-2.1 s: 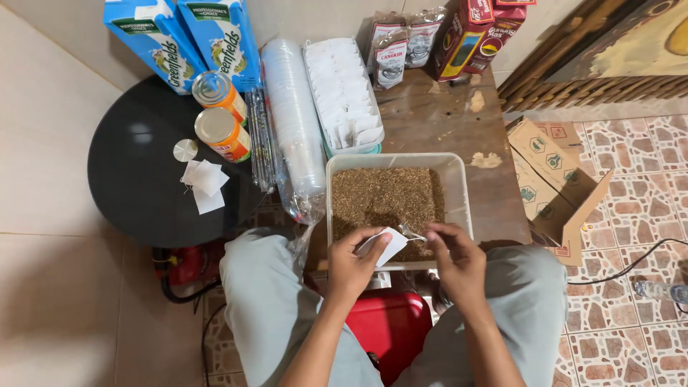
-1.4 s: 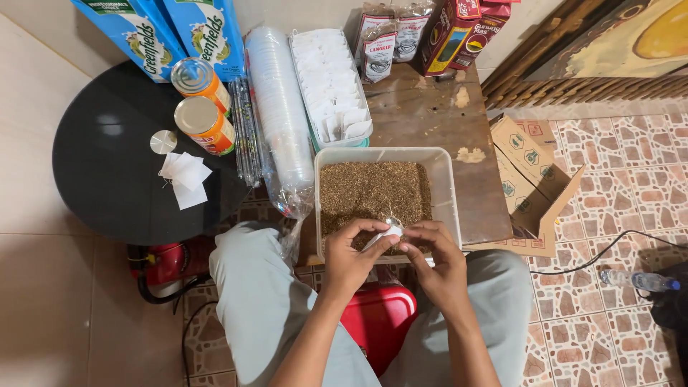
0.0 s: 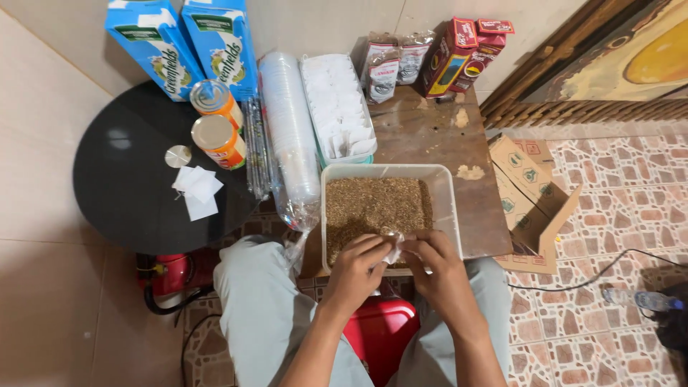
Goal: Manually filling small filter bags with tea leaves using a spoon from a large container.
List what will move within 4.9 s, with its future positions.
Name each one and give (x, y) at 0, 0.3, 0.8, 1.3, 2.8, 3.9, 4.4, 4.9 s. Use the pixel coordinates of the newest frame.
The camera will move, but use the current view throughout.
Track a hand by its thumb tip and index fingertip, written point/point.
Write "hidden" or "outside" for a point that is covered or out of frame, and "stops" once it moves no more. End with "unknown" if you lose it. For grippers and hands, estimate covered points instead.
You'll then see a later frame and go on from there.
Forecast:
white filter bag: (391, 252) (392, 250) (386, 254) (386, 254) (352, 228) (364, 230) (371, 231) (373, 234)
small metal spoon: (410, 244) (410, 244) (410, 244) (410, 244) hidden (408, 219) (417, 221) (422, 226)
left hand: (386, 256)/(396, 244) (387, 254)/(398, 240) (387, 252)/(395, 242) (391, 256)/(392, 242) (360, 231)/(352, 218) (367, 236)/(362, 222) (373, 240)/(370, 224) (372, 239)/(371, 223)
right hand: (405, 256)/(401, 245) (406, 257)/(405, 253) (403, 261)/(397, 258) (411, 256)/(402, 260) (415, 241)/(417, 239) (416, 222)/(409, 218) (419, 224)/(420, 222) (424, 227)/(421, 225)

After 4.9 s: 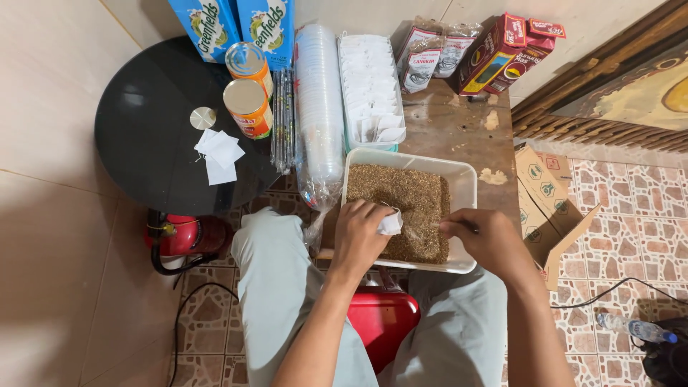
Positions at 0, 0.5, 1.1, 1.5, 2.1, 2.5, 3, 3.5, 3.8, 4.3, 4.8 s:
white filter bag: (390, 224) (396, 225) (394, 221) (394, 220) (394, 219) (381, 211) (366, 205) (384, 214) (389, 218) (392, 222) (393, 224)
small metal spoon: (441, 223) (429, 223) (430, 216) (435, 211) (432, 212) (452, 205) (405, 216) (451, 212) (451, 216) (438, 217) (421, 211)
left hand: (388, 229)/(390, 213) (395, 233)/(399, 212) (403, 232)/(398, 208) (403, 231)/(397, 207) (410, 228)/(397, 208) (403, 220)/(385, 203) (388, 209)/(367, 194) (398, 220)/(387, 203) (405, 225)/(392, 207) (397, 232)/(396, 210) (410, 232)/(399, 215)
right hand: (445, 223)/(442, 222) (432, 223)/(431, 221) (435, 211)/(433, 208) (446, 202)/(441, 205) (440, 203)/(440, 210) (471, 201)/(466, 207) (411, 208)/(406, 217) (475, 204)/(461, 212) (474, 205)/(460, 214) (457, 204)/(445, 218) (431, 212)/(427, 211)

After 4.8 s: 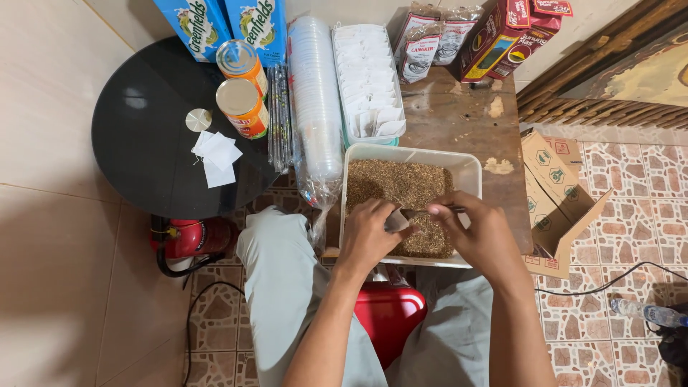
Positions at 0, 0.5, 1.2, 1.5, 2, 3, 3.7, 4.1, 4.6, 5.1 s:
white filter bag: (396, 221) (383, 210) (374, 208) (382, 212) (392, 216) (384, 208) (402, 222) (407, 231) (413, 220) (419, 215)
small metal spoon: (424, 210) (440, 213) (419, 215) (448, 211) (450, 214) (465, 233) (438, 239) stops
left hand: (414, 230)/(402, 212) (408, 213)/(391, 195) (399, 210)/(384, 192) (404, 214)/(389, 197) (408, 224)/(397, 205) (405, 215)/(390, 195) (427, 239)/(420, 222) (431, 246)/(428, 227) (424, 240)/(420, 209) (418, 219)/(417, 211)
right hand: (434, 209)/(430, 209) (454, 208)/(447, 215) (429, 204)/(424, 213) (471, 203)/(456, 209) (473, 201)/(458, 210) (474, 226)/(472, 232) (440, 223)/(438, 208) (424, 226)/(422, 222) (439, 219)/(435, 216) (440, 214)/(439, 211)

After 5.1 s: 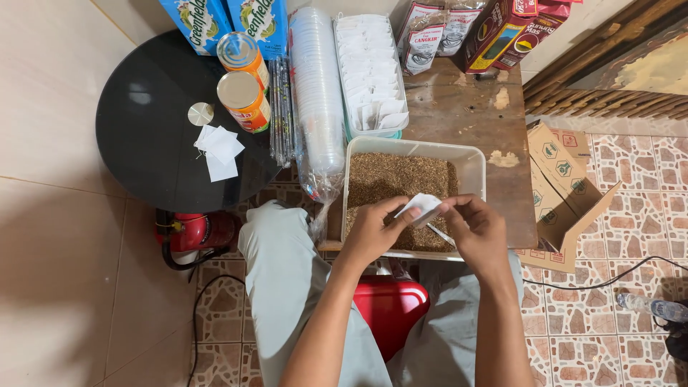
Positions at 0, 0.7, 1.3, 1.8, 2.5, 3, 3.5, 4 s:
left hand: (419, 213)/(418, 205) (412, 205)/(418, 203) (409, 203)/(413, 204) (411, 207)/(411, 207) (418, 235)/(416, 207) stops
right hand: (442, 208)/(441, 205) (436, 210)/(433, 207) (441, 207)/(439, 205) (428, 218)/(437, 206) (431, 208)/(435, 205) (435, 203)/(440, 200) stops

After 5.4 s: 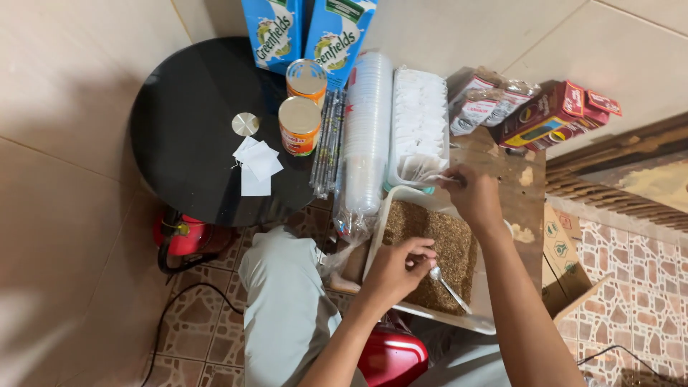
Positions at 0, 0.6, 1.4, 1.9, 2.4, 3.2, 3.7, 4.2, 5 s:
white filter bag: (261, 160) (261, 160) (261, 160) (261, 157) (255, 158) (209, 122) (213, 110) (373, 199) (458, 292)
left hand: (432, 264)/(435, 243) (430, 260)/(436, 243) (409, 252)/(428, 239) (280, 177)/(265, 161) (245, 166)/(250, 160) (198, 135)/(204, 129) (188, 121)/(207, 118) (355, 209)/(366, 201) (444, 297)/(451, 287)
right hand: (441, 184)/(444, 176) (445, 183)/(444, 170) (540, 302)/(518, 313) unknown

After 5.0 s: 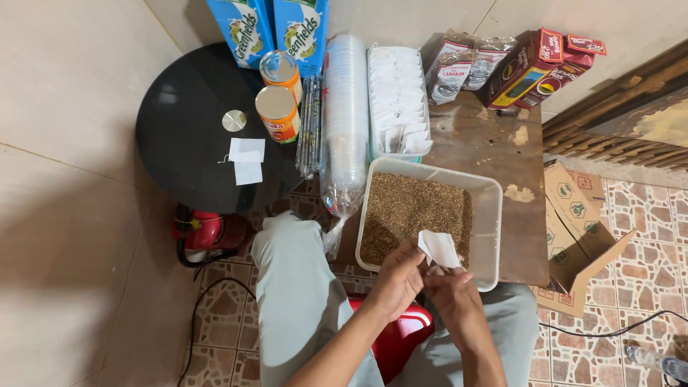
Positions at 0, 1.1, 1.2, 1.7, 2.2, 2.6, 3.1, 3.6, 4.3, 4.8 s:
white filter bag: (439, 248) (436, 253) (435, 253) (437, 247) (425, 245) (425, 246) (437, 239) (429, 242) (435, 249) (435, 250)
right hand: (468, 271)/(425, 282) (445, 254)/(443, 247) (444, 252)/(443, 245) (438, 251)/(442, 243) (438, 252)/(442, 245) (440, 247)/(444, 239) (443, 250)/(452, 231) (434, 250)/(444, 231) (433, 254)/(440, 234) (435, 258)/(439, 235)

